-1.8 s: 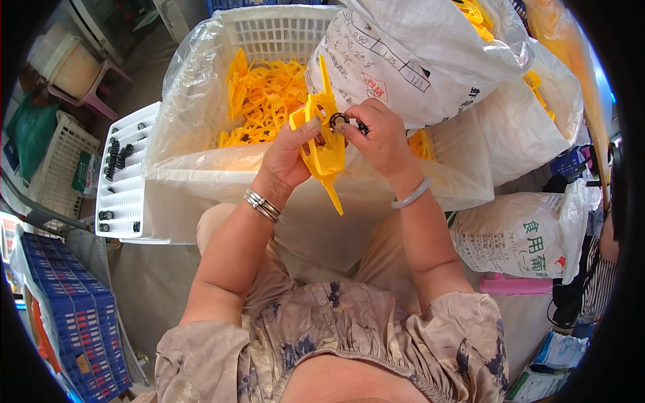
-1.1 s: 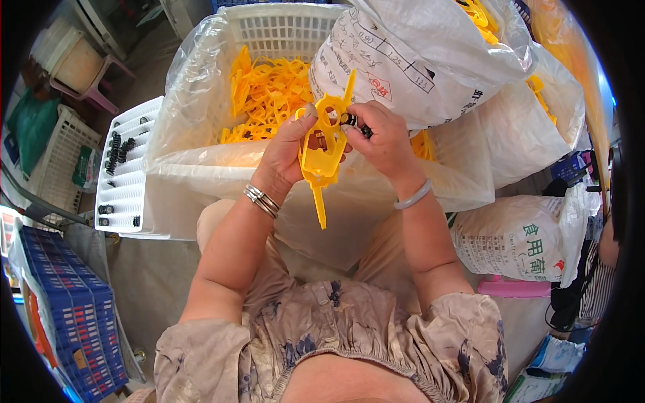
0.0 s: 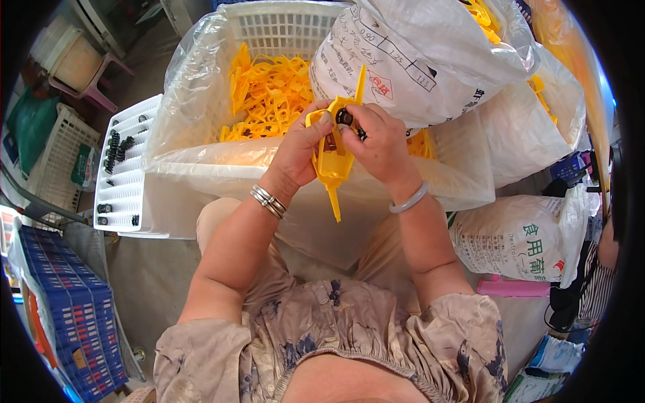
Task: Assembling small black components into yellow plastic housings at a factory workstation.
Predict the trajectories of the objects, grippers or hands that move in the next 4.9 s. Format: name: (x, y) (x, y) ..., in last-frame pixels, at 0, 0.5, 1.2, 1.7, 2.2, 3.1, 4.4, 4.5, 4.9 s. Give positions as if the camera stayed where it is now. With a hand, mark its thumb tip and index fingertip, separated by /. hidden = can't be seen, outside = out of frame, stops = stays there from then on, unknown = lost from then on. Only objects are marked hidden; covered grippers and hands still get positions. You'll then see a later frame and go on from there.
yellow plastic housing: (339, 129) (346, 113) (338, 127) (339, 126) (336, 128) outside hidden hidden hidden
yellow plastic housing: (326, 173) (324, 164) (321, 166) (310, 162) (311, 163) (296, 140) (320, 166) (316, 168) (320, 160)
small black ring component: (345, 118) (345, 119) (341, 114) (337, 122) (333, 119) outside hidden hidden hidden
small black ring component: hidden hidden hidden hidden hidden hidden (334, 119) (328, 126) (321, 136)
handful of black ring components: (361, 134) (357, 139) (374, 120) (368, 128) (365, 124) (518, 9) (357, 139) (360, 121) (363, 132)
left hand: (329, 116)/(335, 103) (338, 126)/(337, 105) (327, 119)/(324, 97) (325, 122)/(326, 103) (325, 125)/(325, 104) (290, 100)/(287, 86) (327, 117)/(332, 110) (321, 112)/(330, 109) (304, 103)/(322, 104)
right hand: (351, 129)/(350, 110) (350, 133)/(350, 114) (353, 118)/(353, 107) (345, 129)/(345, 120) (349, 125)/(347, 121) outside (346, 113)/(338, 94) (337, 122)/(331, 100) (341, 138)/(333, 119)

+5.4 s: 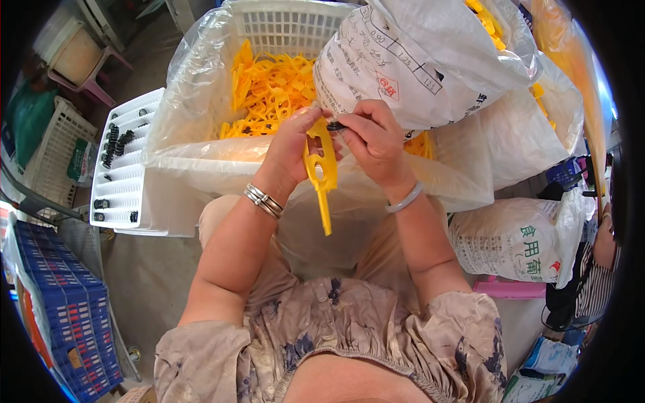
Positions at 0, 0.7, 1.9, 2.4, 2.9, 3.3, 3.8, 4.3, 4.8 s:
yellow plastic housing: (321, 164) (323, 163) (329, 158) (299, 111) (316, 139) (327, 134) (349, 136) stops
small black ring component: (335, 126) (336, 119) (341, 123) (329, 145) (356, 153) (363, 135) (354, 118) stops
handful of black ring components: hidden hidden hidden hidden (384, 150) (392, 138) (378, 135) (376, 137) (374, 139)
left hand: (313, 107)/(325, 109) (329, 113)/(334, 107) (317, 99)/(331, 102) (254, 91)/(267, 73) (269, 87)/(324, 102) (318, 128)/(342, 108) (335, 131)/(356, 103) (340, 133)/(352, 104) (338, 134)/(347, 104)
right hand: (348, 131)/(343, 117) (342, 132)/(342, 112) (346, 129)/(346, 116) (338, 155)/(330, 146) (370, 163)/(358, 143) (374, 148)/(366, 127) (361, 132)/(363, 111) stops

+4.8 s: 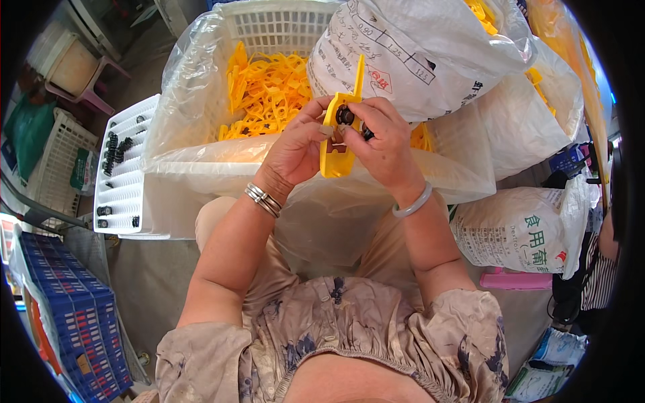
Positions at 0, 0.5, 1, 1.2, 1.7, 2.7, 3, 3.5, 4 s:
handful of black ring components: (367, 133) (360, 139) hidden hidden hidden (374, 120) (380, 124) (363, 136) (360, 138)
right hand: (352, 129)/(354, 106) (347, 134)/(349, 112) (348, 136)/(348, 119) (346, 137)/(349, 126) (346, 135)/(347, 114) (354, 120)/(351, 114) (357, 119)/(359, 106) (345, 127)/(351, 113) (346, 128)/(350, 114)

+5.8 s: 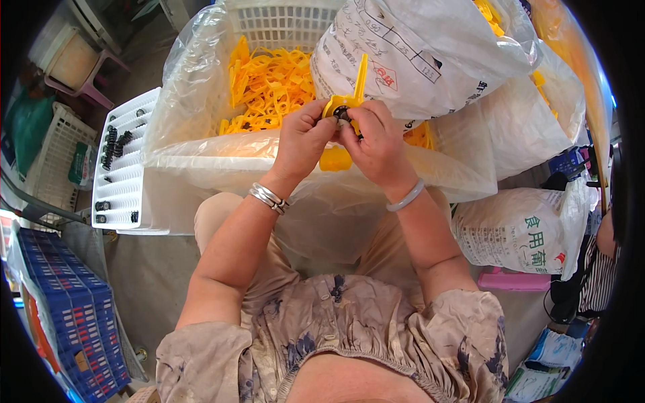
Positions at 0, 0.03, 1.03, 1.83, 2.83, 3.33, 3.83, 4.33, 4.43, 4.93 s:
handful of black ring components: (360, 136) (360, 136) (366, 124) hidden hidden hidden (319, 103) (360, 140) (370, 126) (364, 124)
bunch of yellow plastic housings: hidden hidden hidden hidden hidden (283, 85) (277, 58) (284, 107) (296, 115) (307, 122)
left hand: (335, 118)/(346, 109) (335, 118)/(345, 109) (326, 131)/(340, 119) (245, 87)/(247, 76) (198, 110)/(209, 94) (199, 109)/(206, 95) (302, 102)/(261, 61) (286, 94)/(291, 81) (298, 105)/(300, 84) (314, 120)/(314, 87)
right hand: (352, 127)/(354, 114) (351, 126)/(354, 113) (349, 128)/(347, 126) outside (302, 137)/(302, 131) (279, 96)/(282, 92) (298, 76)/(295, 76) (354, 109)/(340, 117) (367, 100)/(350, 104) (369, 105)/(354, 105)

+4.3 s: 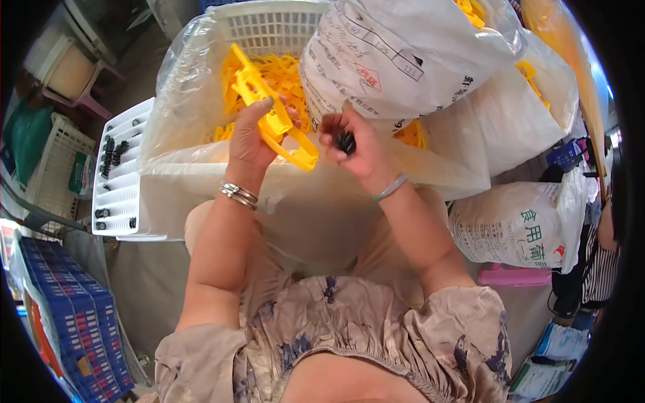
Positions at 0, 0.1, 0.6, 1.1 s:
handful of black ring components: (346, 142) (355, 127) (349, 126) (348, 111)
bunch of yellow plastic housings: (270, 113) (281, 120) (292, 126) (296, 134)
left hand: (271, 100)/(277, 88) (282, 111)/(285, 91) (297, 124)/(297, 93) (292, 116)/(301, 101)
right hand: (338, 111)/(325, 120) (350, 102)/(334, 107) (353, 107)/(339, 108) (355, 106)/(344, 96)

